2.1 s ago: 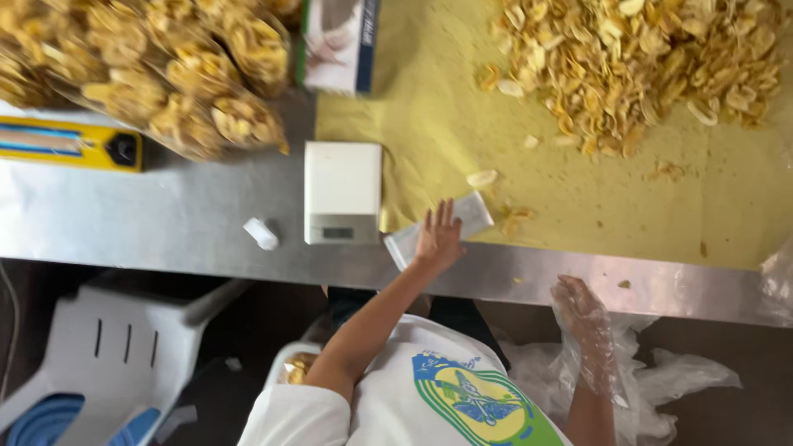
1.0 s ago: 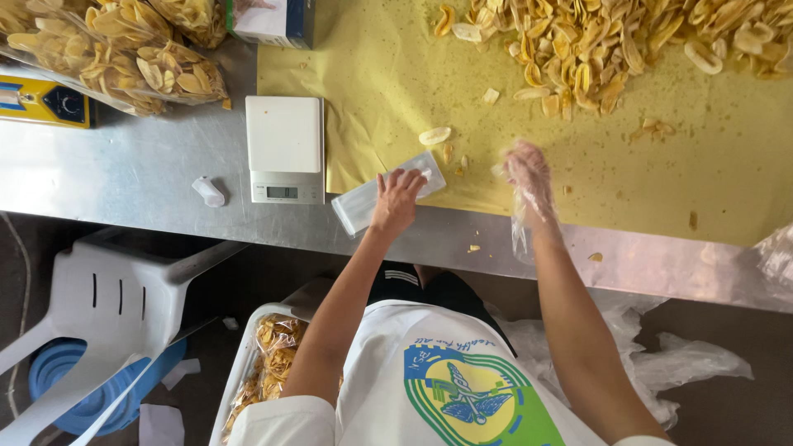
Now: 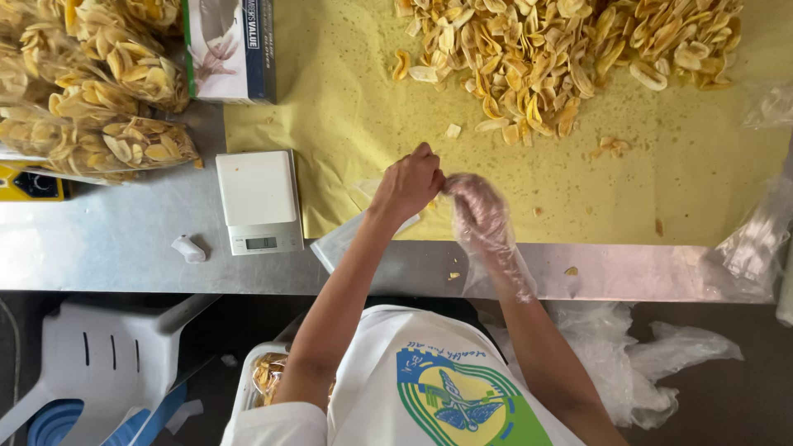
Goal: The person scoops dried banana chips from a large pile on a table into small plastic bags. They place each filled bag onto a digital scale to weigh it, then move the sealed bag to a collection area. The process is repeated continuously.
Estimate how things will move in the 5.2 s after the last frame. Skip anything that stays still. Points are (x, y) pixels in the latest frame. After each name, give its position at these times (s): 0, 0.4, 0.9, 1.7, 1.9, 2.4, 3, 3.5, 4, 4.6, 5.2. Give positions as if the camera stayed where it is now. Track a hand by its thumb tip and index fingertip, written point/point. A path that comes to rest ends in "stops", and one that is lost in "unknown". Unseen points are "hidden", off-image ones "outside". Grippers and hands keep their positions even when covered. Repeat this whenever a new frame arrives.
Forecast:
small clear plastic bag: (409, 192) (430, 177) (454, 172) (496, 188) (432, 190) (443, 92) (483, 76) (491, 78) (512, 92) (501, 85) (482, 94)
handful of banana chips: hidden hidden hidden hidden hidden (520, 80) (613, 51) (607, 65) (565, 67) hidden hidden
handful of banana chips: hidden hidden hidden hidden hidden hidden hidden hidden hidden (660, 84) outside
left hand: (440, 172)/(431, 177) (448, 163)/(445, 168) (475, 163)/(471, 164) (491, 241)/(507, 229) (453, 177)/(466, 175) (421, 115)/(432, 67) (484, 93)/(493, 41) (518, 96)/(523, 44) (512, 112)/(518, 48) (491, 90)/(507, 49) (488, 111)/(494, 54)
right hand: (458, 189)/(447, 189) (456, 178)/(455, 178) (485, 165)/(481, 157) (517, 137)/(494, 132) (488, 195)/(463, 190) (542, 91)/(483, 66) (641, 58)/(619, 14) (645, 64)/(616, 41) (620, 88)/(610, 65) (691, 70)/(661, 87) outside

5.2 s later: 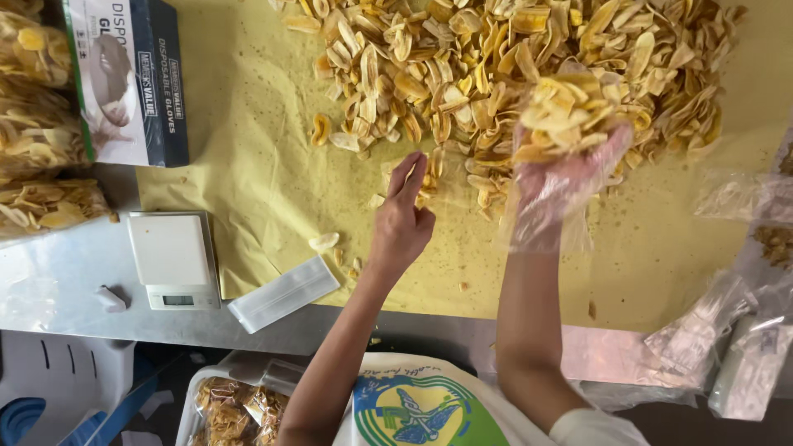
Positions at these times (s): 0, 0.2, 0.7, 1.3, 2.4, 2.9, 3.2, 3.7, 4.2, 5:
small clear plastic bag: (421, 180) (419, 183) (414, 236) (386, 244) (371, 273) (358, 242) (300, 246) (129, 318) (135, 302) (137, 297)
handful of banana chips: (567, 118) (505, 175) hidden hidden hidden hidden hidden hidden hidden hidden
small handful of banana chips: hidden hidden hidden hidden hidden hidden (429, 214) (468, 222) (425, 199) (264, 237)
left hand: (417, 213)/(421, 157) (432, 213)/(434, 155) (388, 247)/(405, 206) (364, 265)/(371, 221) (360, 284)/(365, 246) (340, 247)/(349, 212) (284, 254)/(291, 217) (125, 329)/(99, 293) (151, 318)/(125, 293) (121, 369)/(100, 353)
right hand: (608, 145)/(606, 95) (542, 192)/(534, 163) (615, 220)/(630, 220) (460, 201)/(472, 176) (597, 233)/(614, 224) (456, 201)/(482, 177) (428, 240)/(422, 211) (502, 226)/(529, 216) (420, 223)/(421, 184) (248, 237)/(241, 235)

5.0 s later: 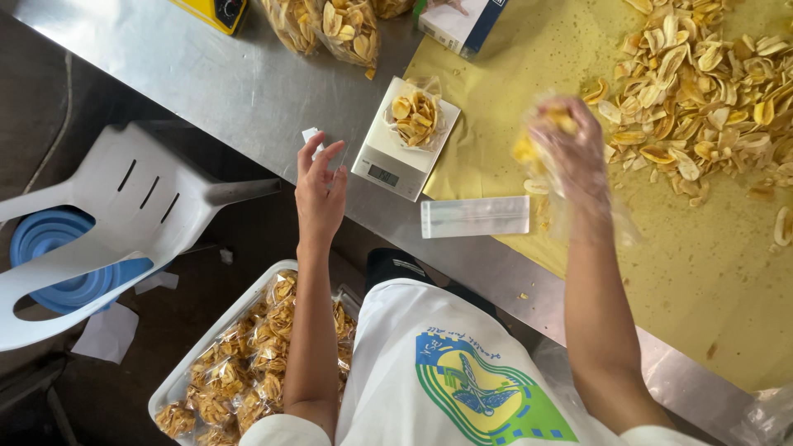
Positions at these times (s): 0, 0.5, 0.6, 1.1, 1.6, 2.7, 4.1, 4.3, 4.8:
small clear plastic bag: (415, 116) (407, 116) (414, 112) (394, 118) (394, 118) (396, 130) (400, 129) (403, 139) (298, 105)
small handful of banana chips: (545, 134) (597, 157) (624, 183) (429, 80) hidden hidden hidden hidden hidden
left hand: (343, 169)/(340, 144) (413, 138)/(423, 118) (417, 128)/(427, 110) (348, 158)/(348, 134) (362, 160)/(363, 135) (371, 129)/(388, 89) (388, 119)/(398, 120) (389, 117)/(387, 120) (256, 107)/(280, 65)
right hand: (521, 128)/(532, 121) (615, 118)/(626, 109) (640, 145)/(652, 138) (413, 76)/(414, 76) (637, 190)/(640, 183) (579, 206)/(606, 192) (540, 115)/(544, 116) (557, 163)/(560, 161) (521, 218)/(522, 212)

